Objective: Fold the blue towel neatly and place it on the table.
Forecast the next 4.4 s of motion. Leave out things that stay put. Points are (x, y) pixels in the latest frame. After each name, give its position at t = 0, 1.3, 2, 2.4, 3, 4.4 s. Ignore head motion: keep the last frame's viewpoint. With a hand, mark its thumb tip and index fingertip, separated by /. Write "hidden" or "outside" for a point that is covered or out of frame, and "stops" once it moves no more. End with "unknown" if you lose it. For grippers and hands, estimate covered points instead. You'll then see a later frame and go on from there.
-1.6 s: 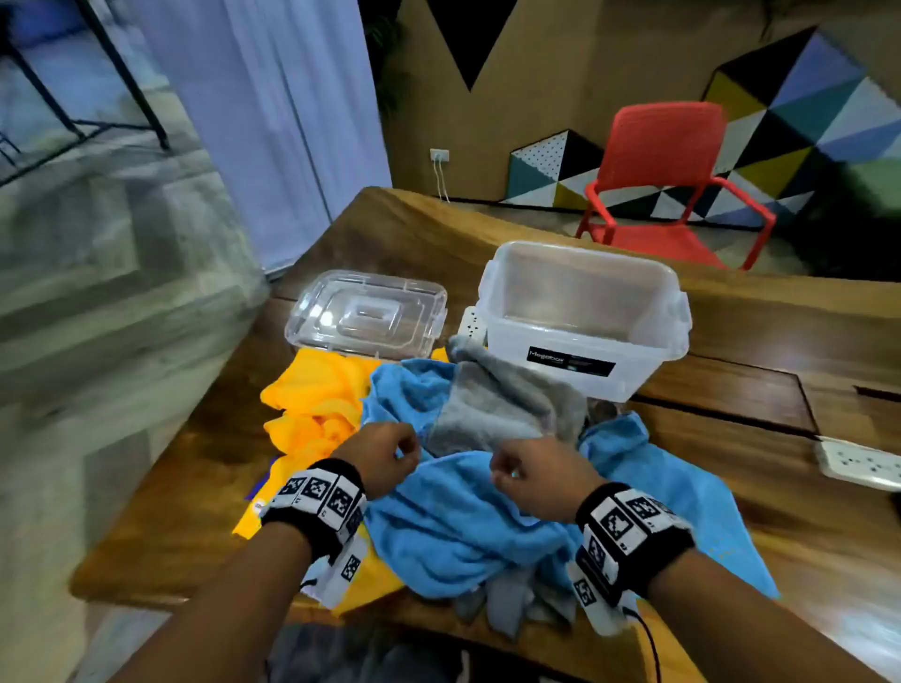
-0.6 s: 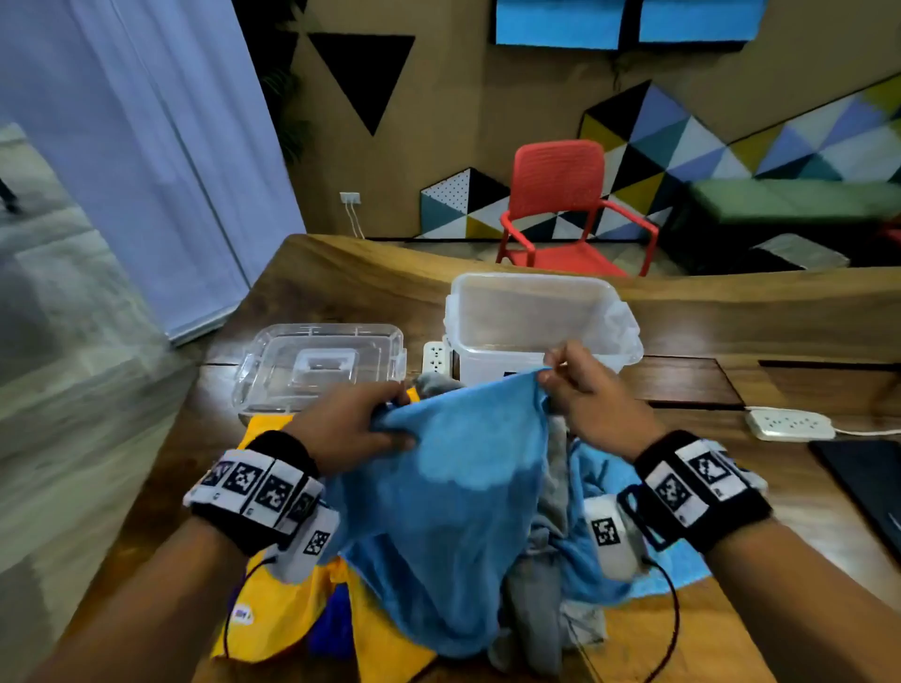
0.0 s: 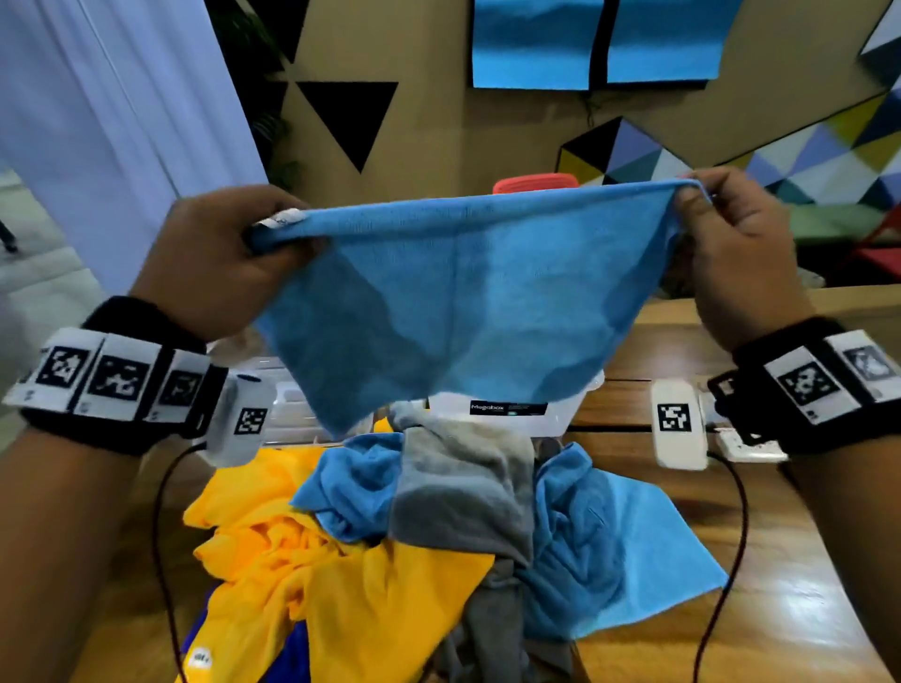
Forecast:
blue microfiber towel: (465, 296) (463, 546) (458, 545) (456, 544) (458, 541) (464, 574)
left hand: (316, 235)/(319, 225) (347, 594)/(346, 598) (342, 569)/(326, 585) (355, 467)/(345, 472) (333, 487)/(353, 452) (349, 593)/(335, 562)
right hand: (683, 183)/(670, 196) (586, 565)/(588, 564) (576, 550)/(581, 535) (546, 463)/(551, 441) (568, 469)/(558, 460) (576, 558)/(583, 532)

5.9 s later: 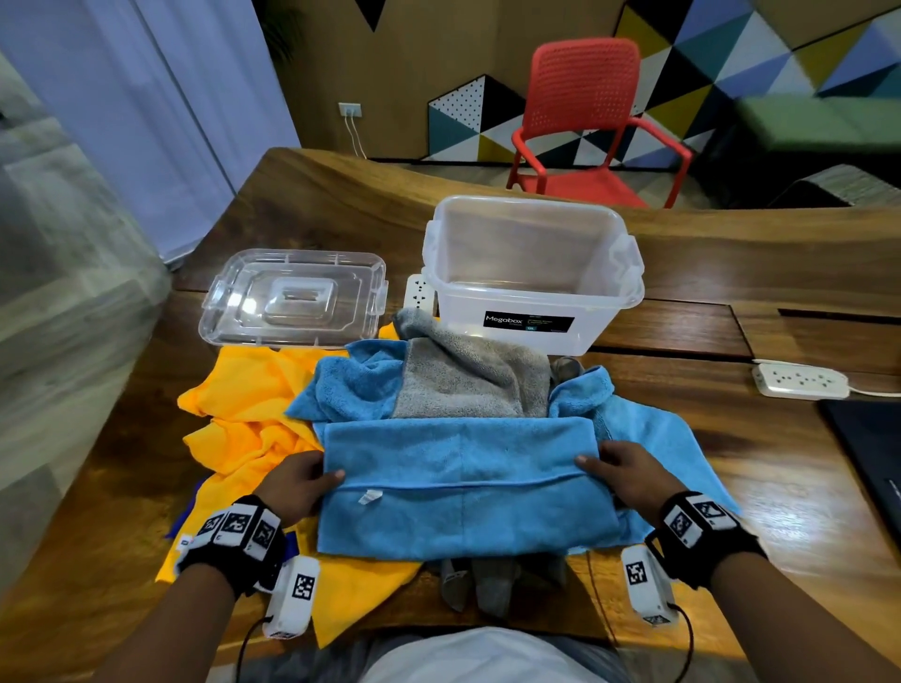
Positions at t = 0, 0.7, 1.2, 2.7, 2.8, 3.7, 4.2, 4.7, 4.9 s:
blue microfiber towel: (465, 486) (418, 442) (422, 444) (430, 447) (427, 450) (424, 465) (419, 457) stops
left hand: (353, 469)/(347, 468) (331, 346)/(319, 331) (381, 491)/(374, 501) (425, 542)/(451, 504) (411, 547)/(437, 508) (442, 559)/(436, 554) (469, 536)/(468, 521) (462, 528)/(465, 509) (470, 528)/(472, 507)
right hand: (574, 455)/(577, 465) (519, 509)/(529, 519) (501, 435)/(507, 420) (550, 458)/(516, 464) (549, 472)/(515, 471) (545, 501)/(525, 504) (518, 518)/(508, 507) (521, 510)/(511, 502) (521, 512)/(515, 506)

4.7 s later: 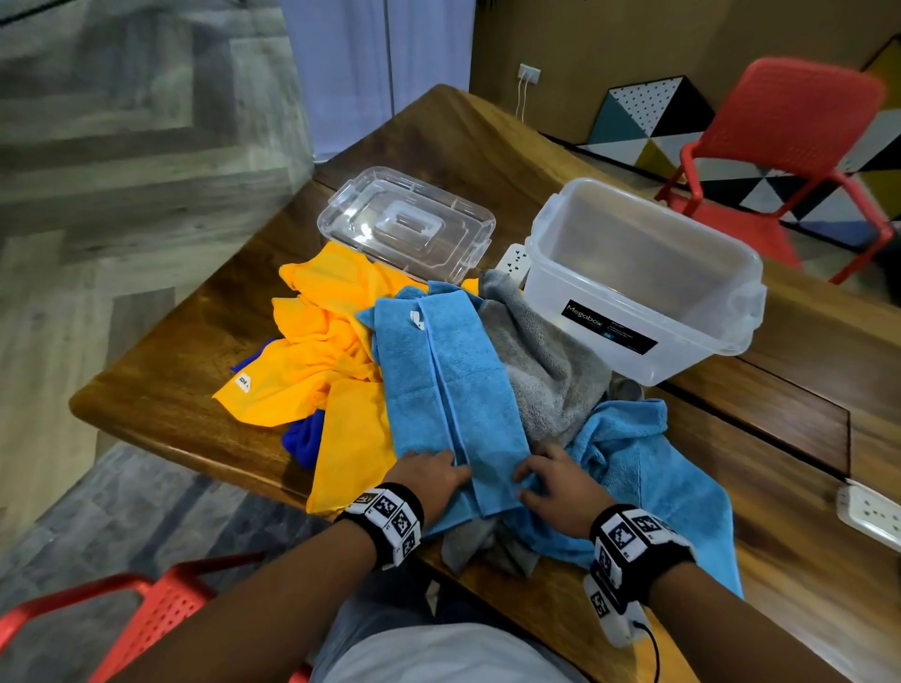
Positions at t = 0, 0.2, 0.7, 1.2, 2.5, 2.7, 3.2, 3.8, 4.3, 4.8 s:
blue microfiber towel: (449, 401) (450, 401) (450, 407) (447, 393) (440, 374) (438, 374) (418, 390) (418, 383) (416, 398) (412, 378)
left hand: (458, 479)/(469, 466) (465, 482)/(475, 466) (396, 528)/(425, 502) (411, 469)/(421, 456) (405, 406)/(401, 400) (401, 403)/(391, 406) (366, 424)/(341, 417) (345, 433)/(366, 401) (346, 431)/(359, 420) (352, 406)/(348, 431)
right hand: (518, 490)/(513, 479) (518, 492)/(515, 484) (551, 498)/(509, 464) (519, 460)/(520, 455) (497, 403)/(511, 404) (487, 408)/(503, 400) (463, 444)/(475, 437) (486, 439)/(462, 406) (492, 452)/(462, 431) (462, 404)/(476, 419)

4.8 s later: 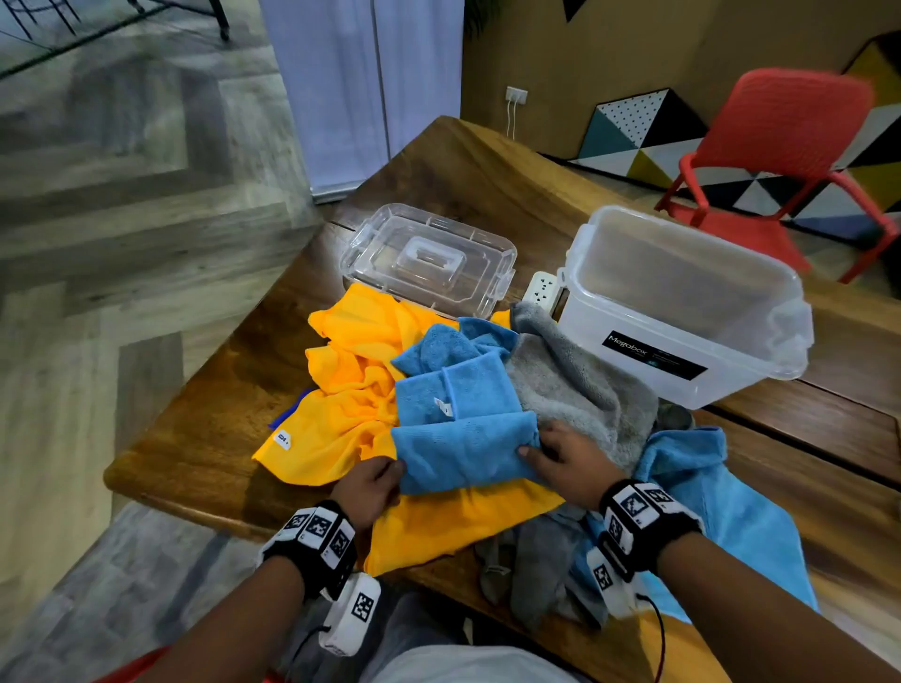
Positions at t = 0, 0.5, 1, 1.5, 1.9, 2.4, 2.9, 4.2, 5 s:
blue microfiber towel: (462, 425) (463, 433) (464, 433) (469, 436) (473, 430) (467, 416) (464, 403) (616, 434) (556, 431)
left hand: (403, 459)/(401, 486) (413, 467)/(415, 490) (416, 469)/(399, 489) (413, 482)/(427, 460) (424, 495)/(429, 454) (414, 438)/(415, 430) (420, 401)/(412, 402) (560, 397)/(574, 393) (515, 409)/(523, 407)
right hand: (518, 450)/(532, 462) (516, 442)/(541, 463) (509, 441)/(532, 436) (534, 452)/(521, 446) (541, 462)/(528, 445) (526, 427)/(523, 421) (513, 383)/(521, 385) (655, 441)/(663, 438) (594, 436)/(600, 437)

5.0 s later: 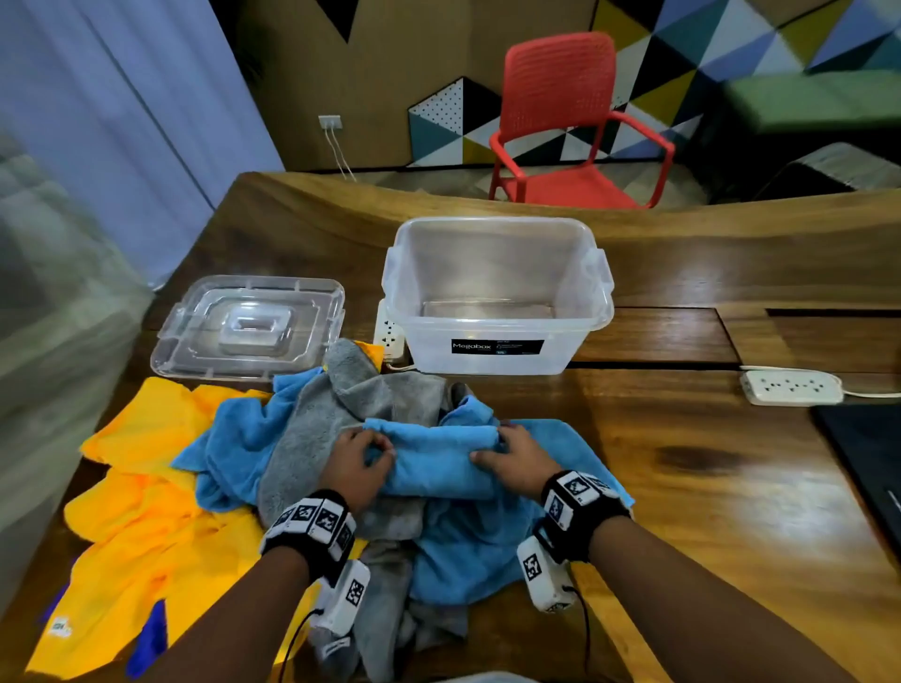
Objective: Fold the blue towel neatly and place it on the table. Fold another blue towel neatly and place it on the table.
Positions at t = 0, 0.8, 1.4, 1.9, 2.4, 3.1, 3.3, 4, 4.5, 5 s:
blue microfiber towel: (434, 459) (642, 421) (643, 400) stops
blue microfiber towel: (493, 528) (493, 528) (493, 528) (493, 528) (493, 528) (573, 481) (511, 508) (478, 518) (451, 500) (337, 520)
left hand: (389, 455)/(392, 452) (584, 441)/(605, 400) (622, 416)/(620, 374) (624, 423)/(609, 383) (619, 421)/(600, 380) (540, 450)/(542, 428) (475, 489)/(486, 488) (427, 588)/(433, 529) (425, 508)/(439, 493) (431, 382)/(441, 378)
right hand: (466, 451)/(480, 443) (697, 418)/(704, 394) (657, 420)/(659, 382) (643, 417)/(651, 382) (647, 415)/(658, 383) (595, 451)/(589, 440) (552, 476)/(548, 468) (484, 592)/(475, 555) (485, 498)/(486, 492) (480, 418)/(466, 387)

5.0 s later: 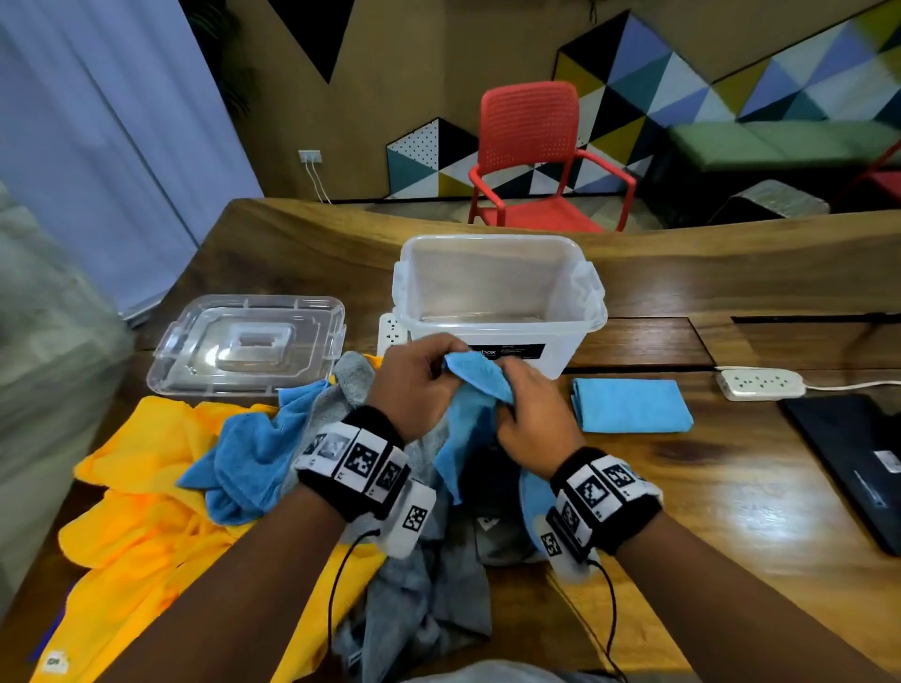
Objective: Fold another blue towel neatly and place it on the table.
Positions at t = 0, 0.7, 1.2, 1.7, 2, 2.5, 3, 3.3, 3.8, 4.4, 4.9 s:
blue microfiber towel: (481, 420) (522, 393) (573, 397) (567, 435) (553, 502) (597, 439) (588, 466) (569, 522) (572, 513) (562, 508) (558, 503)
left hand: (462, 372)/(472, 368) (434, 305)/(430, 315) (468, 347)/(480, 370) (474, 476)/(477, 467) (462, 542)/(445, 556) (431, 373)/(441, 385) (458, 536)/(462, 535) outside/(463, 647) (470, 556)/(472, 554) (458, 540)/(442, 545) (450, 539)/(451, 536)
right hand: (505, 406)/(488, 380) (649, 358)/(638, 352) (740, 329)/(730, 349) (696, 485)/(703, 461) (699, 552)/(708, 552) (765, 372)/(748, 371) (741, 494)/(730, 495) (701, 605)/(701, 611) (713, 584)/(705, 577) (693, 563)/(685, 557) (688, 565)/(680, 558)

